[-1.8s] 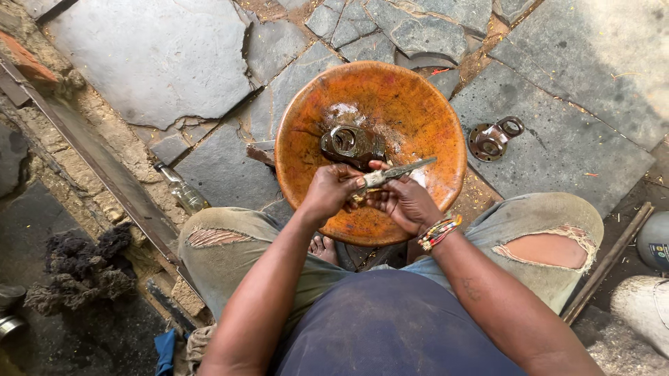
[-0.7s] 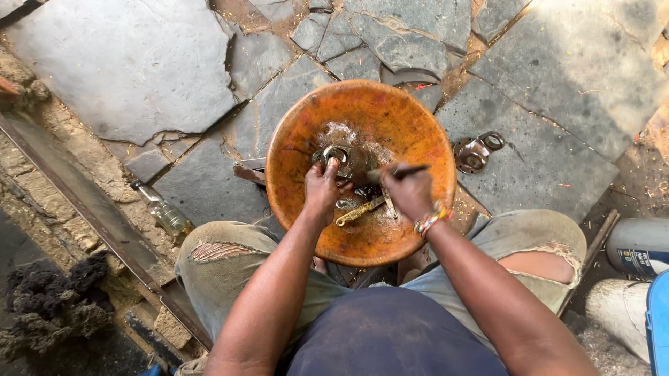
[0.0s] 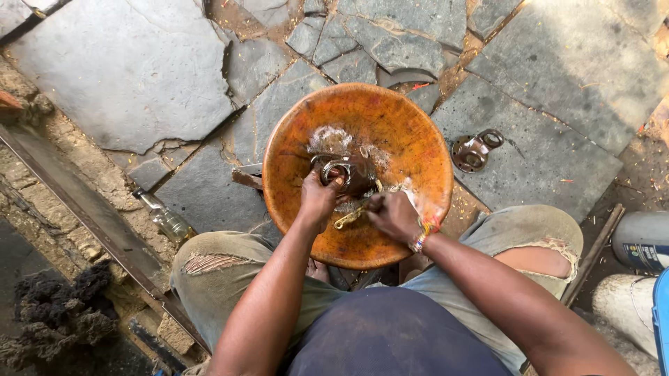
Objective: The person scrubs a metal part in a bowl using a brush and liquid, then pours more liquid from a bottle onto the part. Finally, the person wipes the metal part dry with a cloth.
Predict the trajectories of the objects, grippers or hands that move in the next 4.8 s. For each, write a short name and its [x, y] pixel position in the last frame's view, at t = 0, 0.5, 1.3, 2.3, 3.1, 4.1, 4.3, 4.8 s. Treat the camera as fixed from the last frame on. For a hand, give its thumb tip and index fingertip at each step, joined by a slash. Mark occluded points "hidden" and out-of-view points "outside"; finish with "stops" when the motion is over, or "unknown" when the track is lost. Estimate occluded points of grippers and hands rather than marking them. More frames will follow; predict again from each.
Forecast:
dark metal yoke part: [343, 174] [344, 169] [329, 160] [334, 149] [347, 170] [340, 160] [339, 167] [337, 170]
black-handled brush: [374, 205] [375, 194] [376, 183] [377, 181] [387, 178] [384, 155] [357, 156] [358, 144]
left hand: [342, 176]/[339, 168] [322, 156]/[322, 162] [332, 144]/[306, 126] [344, 173]/[338, 168] [336, 150]/[339, 155] [333, 157]/[329, 155] [324, 152]/[331, 155] [316, 149]/[331, 152]
right hand: [370, 202]/[368, 194] [369, 190]/[372, 192] [365, 172]/[366, 172] [364, 182]/[365, 182] [375, 183]/[375, 188] [365, 154]/[365, 159] [347, 156]/[349, 154] [346, 145]/[347, 149]

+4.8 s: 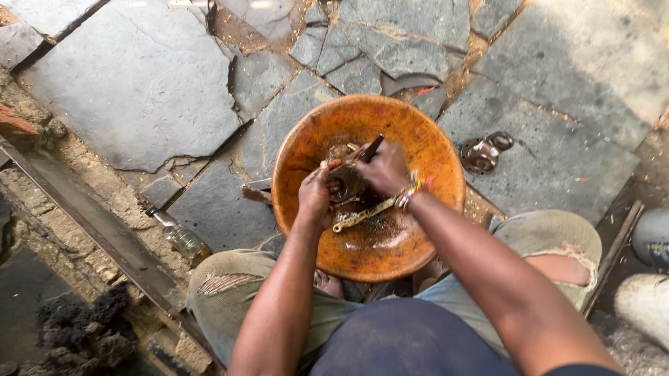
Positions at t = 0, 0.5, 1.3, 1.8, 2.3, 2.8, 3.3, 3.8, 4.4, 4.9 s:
dark metal yoke part: [344, 182] [344, 181] [349, 172] [362, 176] [363, 179] [349, 172] [347, 185] [346, 176] [347, 166] [318, 174]
black-handled brush: [364, 156] [370, 167] [395, 176] [411, 165] [392, 181] [378, 155] [362, 154] [386, 151] [378, 189] hidden
left hand: [322, 162]/[337, 164] [306, 155]/[340, 160] [337, 165]/[331, 152] [357, 162]/[344, 145] [350, 163]/[332, 161] [336, 157]/[331, 152] [337, 159]/[332, 154] [327, 154]/[324, 149] [335, 156]/[318, 150] [347, 191]/[342, 186]
right hand: [352, 157]/[353, 161] [362, 173]/[361, 167] [373, 181]/[371, 177] [392, 164]/[387, 175] [375, 190]/[380, 191] [359, 161]/[356, 157] [345, 171]/[348, 174] [372, 160]/[367, 156] [379, 198]/[376, 191] [378, 197]/[381, 187]

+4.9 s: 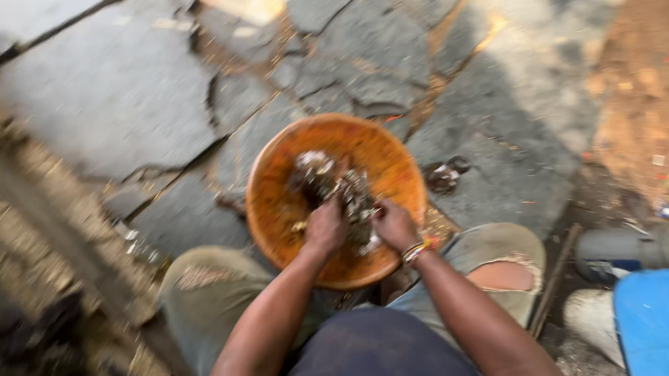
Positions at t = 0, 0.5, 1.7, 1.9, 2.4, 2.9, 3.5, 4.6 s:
dark metal yoke part: [319, 188] [350, 194] [348, 197] [353, 201] [350, 190] [350, 185] [350, 179] [346, 199]
clear plastic bottle with black cap: [144, 249] [144, 249] [167, 240] [172, 209] [303, 120] [397, 172] [445, 114] [380, 144]
left hand: [345, 207]/[340, 202] [356, 221]/[370, 200] [189, 237]/[171, 246] [189, 215]/[175, 217] [319, 169]/[301, 129] [402, 192]/[390, 150] [341, 189]/[319, 160] [336, 183]/[320, 173]
right hand: [373, 216]/[377, 206] [369, 216]/[362, 182] [357, 228]/[363, 200] [361, 232]/[369, 203] [365, 210]/[371, 189] [409, 157]/[389, 158] [441, 113]/[436, 107] [370, 160]/[378, 142]

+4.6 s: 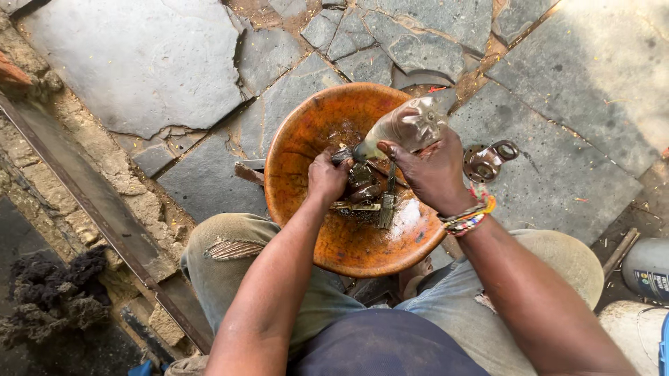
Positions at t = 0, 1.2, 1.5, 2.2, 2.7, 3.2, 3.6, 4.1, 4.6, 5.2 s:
dark metal yoke part: [358, 178] [359, 168] [357, 168] [362, 159] [361, 158] [355, 162] [354, 165] [358, 161] [350, 163] [360, 140]
clear plastic bottle with black cap: [402, 127] [406, 126] [399, 125] [417, 102] [430, 107] [426, 113] [432, 113] [414, 124] [410, 127] [452, 100]
left hand: [348, 160]/[331, 149] [333, 169]/[321, 148] [351, 152]/[361, 166] [375, 166]/[378, 156] [358, 141]/[373, 150] [357, 144]/[358, 157] [347, 148]/[356, 155] [333, 141]/[348, 158] [348, 169]/[334, 164] [351, 145]/[344, 116]
right hand: [388, 142]/[398, 122] [391, 143]/[401, 119] [387, 140]/[398, 125] [400, 117]/[412, 100] [408, 120]/[422, 101] [406, 129]/[415, 112] [412, 127]/[426, 108] [400, 133]/[408, 113] [402, 139]/[404, 115] [428, 113]/[439, 92]

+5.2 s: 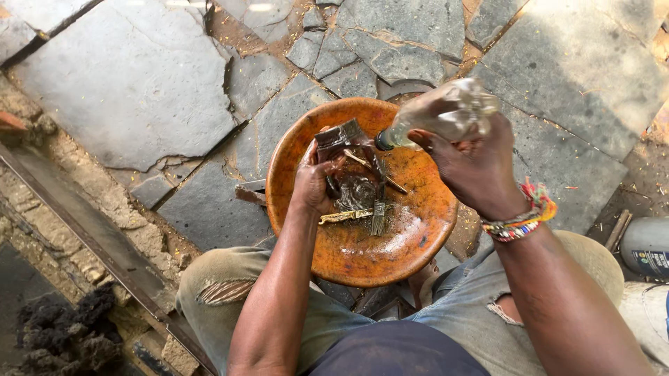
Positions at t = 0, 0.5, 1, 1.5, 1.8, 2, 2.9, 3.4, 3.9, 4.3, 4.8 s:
dark metal yoke part: [348, 157] [347, 154] [340, 146] [342, 151] [336, 146] [336, 143] [346, 158] [318, 150] [332, 160] [334, 156] [330, 161]
clear plastic bottle with black cap: [439, 115] [457, 115] [437, 132] [428, 125] [426, 118] [431, 116] [450, 97] [437, 116] [423, 144] [383, 184] [368, 184]
left hand: [340, 163]/[329, 133] [328, 148]/[340, 146] [326, 148]/[352, 156] [334, 152]/[347, 157] [338, 163]/[312, 143] [341, 165]/[312, 131] [349, 164]/[313, 141] [313, 158]/[319, 156] [323, 162]/[331, 162] [326, 161]/[333, 163] [320, 164]/[329, 164]
right hand: [416, 130]/[425, 108] [436, 125]/[437, 105] [404, 139]/[413, 121] [399, 127]/[405, 114] [406, 130]/[415, 109] [409, 123]/[418, 101] [438, 102]/[447, 84] [430, 115]/[433, 108] [410, 142]/[412, 141] [399, 191]/[401, 178] [371, 185]/[371, 168]

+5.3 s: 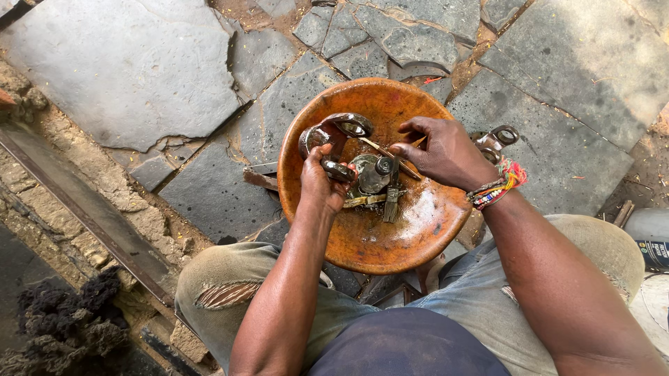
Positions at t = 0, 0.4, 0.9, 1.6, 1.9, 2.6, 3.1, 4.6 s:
dark metal yoke part: [332, 144] [331, 146] [327, 141] [299, 112] [303, 112] [313, 122] [312, 112] hidden
black-handled brush: [393, 190] [393, 190] [395, 184] [477, 137] [562, 106] outside outside outside
clear plastic bottle with black cap: [373, 171] [373, 171] [367, 174] [451, 107] [535, 67] outside outside outside
wide orange bowl: [375, 174] [375, 174] [375, 175] [461, 108] [553, 77] outside outside outside
yellow-handled tool: [364, 201] [364, 201] [364, 199] [428, 140] [505, 99] outside outside outside
thin worn toothbrush: [390, 158] [390, 158] [393, 152] [487, 97] [599, 71] outside outside outside
left hand: [325, 147]/[331, 149] [321, 152]/[330, 154] [316, 145]/[334, 151] [283, 118]/[305, 120] [288, 114]/[305, 120] [304, 121]/[311, 116] [314, 112]/[313, 108] unknown
right hand: [394, 149]/[401, 132] [446, 133]/[451, 123] [447, 196]/[439, 185] [527, 158]/[517, 146] [601, 151]/[593, 137] outside outside outside

